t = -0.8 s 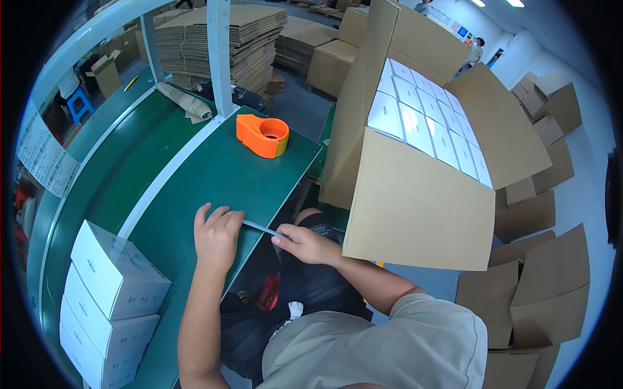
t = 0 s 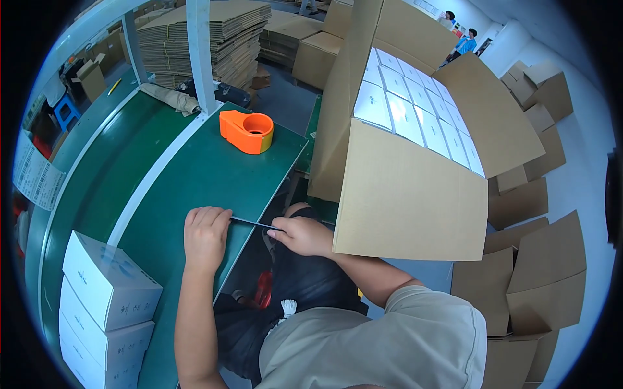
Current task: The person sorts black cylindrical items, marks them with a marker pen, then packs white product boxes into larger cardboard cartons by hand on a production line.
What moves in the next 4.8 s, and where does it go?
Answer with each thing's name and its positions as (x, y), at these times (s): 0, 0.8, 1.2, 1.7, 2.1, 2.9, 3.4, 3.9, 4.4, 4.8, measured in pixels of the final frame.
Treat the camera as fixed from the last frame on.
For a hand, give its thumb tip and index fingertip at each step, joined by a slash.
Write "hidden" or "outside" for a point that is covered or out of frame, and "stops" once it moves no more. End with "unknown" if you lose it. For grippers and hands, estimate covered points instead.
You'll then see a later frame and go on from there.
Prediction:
thin black pen-like sticks: (253, 223) (256, 221) (260, 219) (265, 220) (262, 223) (259, 223) (263, 219) (260, 224) (259, 219) (262, 216)
left hand: (228, 223)/(227, 215) (232, 227)/(234, 218) (235, 227)/(237, 220) (244, 234)/(243, 227) (243, 231)/(242, 222) (239, 230)/(240, 224) (247, 231)/(246, 223) (236, 229)/(237, 220) (239, 228)/(239, 221) (247, 231)/(245, 222)
right hand: (270, 234)/(280, 232) (283, 227)/(287, 223) (288, 227)/(292, 224) (292, 227)/(296, 224) (287, 231)/(292, 228) (285, 229)/(291, 224) (286, 226)/(293, 222) (282, 229)/(289, 225) (282, 225)/(289, 221) (288, 224)/(293, 220)

